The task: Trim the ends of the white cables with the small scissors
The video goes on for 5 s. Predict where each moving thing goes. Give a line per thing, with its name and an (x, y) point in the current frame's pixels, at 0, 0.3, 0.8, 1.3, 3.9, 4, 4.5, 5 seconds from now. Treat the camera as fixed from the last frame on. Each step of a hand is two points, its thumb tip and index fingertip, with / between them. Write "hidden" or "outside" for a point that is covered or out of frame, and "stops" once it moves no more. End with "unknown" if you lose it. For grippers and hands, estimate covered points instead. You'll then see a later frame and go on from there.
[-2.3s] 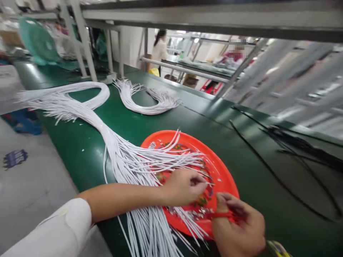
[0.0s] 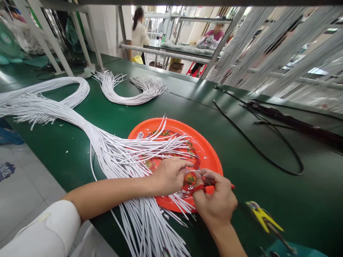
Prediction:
small red-handled scissors: (208, 183) (206, 186) (211, 187) (212, 187) (221, 205) (226, 198) (222, 197) (226, 193)
white cable: (193, 171) (193, 170) (193, 171) (194, 171) (198, 188) (200, 187) (199, 179) (199, 176)
left hand: (187, 170)/(194, 167) (187, 169)/(194, 168) (189, 172)/(197, 172) (189, 172)/(194, 175) (194, 188)/(197, 188) (195, 185)/(199, 187) (194, 181)/(196, 184) (193, 178)/(196, 180)
right hand: (196, 175)/(204, 174) (196, 173)/(205, 172) (197, 174)/(202, 173) (197, 174)/(202, 176) (207, 187)/(210, 183) (207, 182)/(211, 179) (204, 183)/(211, 179) (206, 177)/(215, 175)

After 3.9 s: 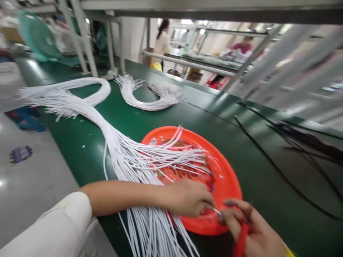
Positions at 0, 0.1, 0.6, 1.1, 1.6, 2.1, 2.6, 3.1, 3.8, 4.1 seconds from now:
small red-handled scissors: (242, 236) (250, 229) (245, 227) (250, 223) (249, 223) (245, 223) (248, 224) (219, 221) (217, 221) (215, 219)
white cable: (215, 210) (218, 209) (217, 200) (217, 197) (216, 196) (218, 198) (220, 198) (217, 192) (218, 198) (219, 197)
left hand: (210, 209)/(213, 210) (212, 206)/(216, 209) (211, 201)/(213, 205) (210, 197)/(214, 200) (209, 197)/(214, 200) (213, 198)/(214, 201) (217, 199)/(217, 202) (214, 194)/(218, 196) (215, 200)/(219, 201) (214, 199)/(219, 202)
right hand: (226, 211)/(229, 207) (228, 206)/(231, 203) (223, 206)/(231, 203) (227, 199)/(237, 200) (226, 199)/(238, 201) (225, 201)/(237, 206) (228, 201)/(238, 204) (206, 204)/(208, 204) stops

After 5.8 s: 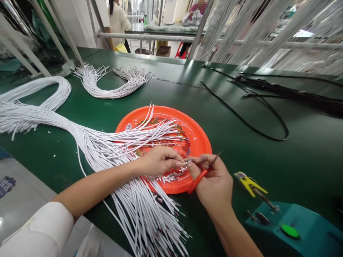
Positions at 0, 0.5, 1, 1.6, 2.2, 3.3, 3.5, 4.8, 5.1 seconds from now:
small red-handled scissors: (204, 173) (211, 170) (204, 171) (206, 171) (200, 175) (195, 166) (194, 166) (209, 171) (208, 173)
white cable: (185, 163) (183, 156) (184, 159) (182, 156) (180, 156) (178, 153) (178, 153) (183, 156) (184, 156)
left hand: (183, 166)/(183, 172) (181, 157)/(182, 158) (180, 161)/(183, 166) (179, 157)/(180, 159) (177, 157)/(177, 161) (178, 149)/(176, 153) (177, 151)/(178, 154) (180, 157)/(183, 157) (178, 156)/(183, 156)
right hand: (186, 162)/(195, 162) (194, 157)/(200, 154) (188, 160)/(194, 157) (186, 160)/(196, 157) (185, 164)/(183, 163) (189, 164)/(189, 155) (188, 163)/(189, 155) (190, 158)/(199, 153) (189, 160)/(199, 155)

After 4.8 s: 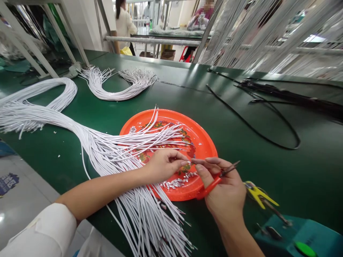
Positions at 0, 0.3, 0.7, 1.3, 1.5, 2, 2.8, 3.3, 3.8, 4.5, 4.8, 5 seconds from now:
small red-handled scissors: (217, 180) (217, 182) (217, 182) (216, 179) (216, 179) (216, 180) (205, 185) (203, 183) (203, 172) stops
right hand: (197, 165)/(206, 160) (196, 167)/(206, 163) (197, 167)/(206, 163) (197, 164)/(205, 164) (197, 165)/(205, 164) (197, 166)/(205, 165) (190, 171)/(199, 167) (194, 168)/(199, 166) (196, 169)/(199, 161) (200, 170)/(199, 160) (202, 171)/(199, 160) (203, 171)/(198, 160)

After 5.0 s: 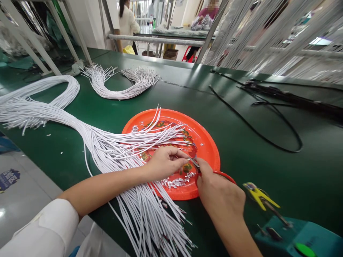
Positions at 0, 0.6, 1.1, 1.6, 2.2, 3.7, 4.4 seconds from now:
small red-handled scissors: (204, 173) (202, 173) (203, 173) (210, 177) (217, 177) (215, 166) (219, 174)
white cable: hidden hidden hidden hidden hidden (181, 147) (195, 162)
left hand: (187, 160)/(188, 160) (186, 160)/(189, 160) (186, 161)/(190, 162) (187, 159)/(190, 160) (185, 159)/(188, 161) (178, 153)/(177, 152) (192, 162)/(195, 164)
right hand: (204, 172)/(200, 160) (198, 170)/(199, 162) (204, 172)/(200, 162) (195, 164)/(200, 157) (202, 161)/(208, 160) (204, 159)/(208, 155) (206, 160)/(212, 159)

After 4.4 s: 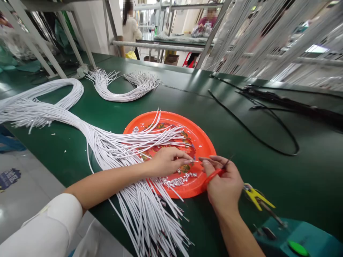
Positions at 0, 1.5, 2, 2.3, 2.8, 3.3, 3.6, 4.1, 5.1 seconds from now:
small red-handled scissors: (216, 173) (216, 175) (213, 174) (215, 173) (217, 175) (215, 174) (216, 175) (208, 175) (207, 178)
white cable: (193, 161) (190, 161) (191, 165) (190, 164) (192, 162) (191, 164) (190, 162) (190, 161) (188, 157)
left hand: (190, 161)/(193, 163) (187, 163)/(188, 169) (189, 167)/(192, 171) (189, 165)/(191, 168) (186, 163)/(187, 170) (188, 163)/(189, 170) (188, 163)/(188, 165) (185, 163)/(185, 166) (185, 158)/(187, 160)
right hand: (203, 159)/(210, 159) (200, 160)/(207, 160) (195, 160)/(205, 162) (196, 161)/(208, 163) (196, 163)/(207, 161) (196, 163)/(205, 162) (199, 161)/(204, 162) (193, 163)/(200, 163) (191, 164)/(198, 164)

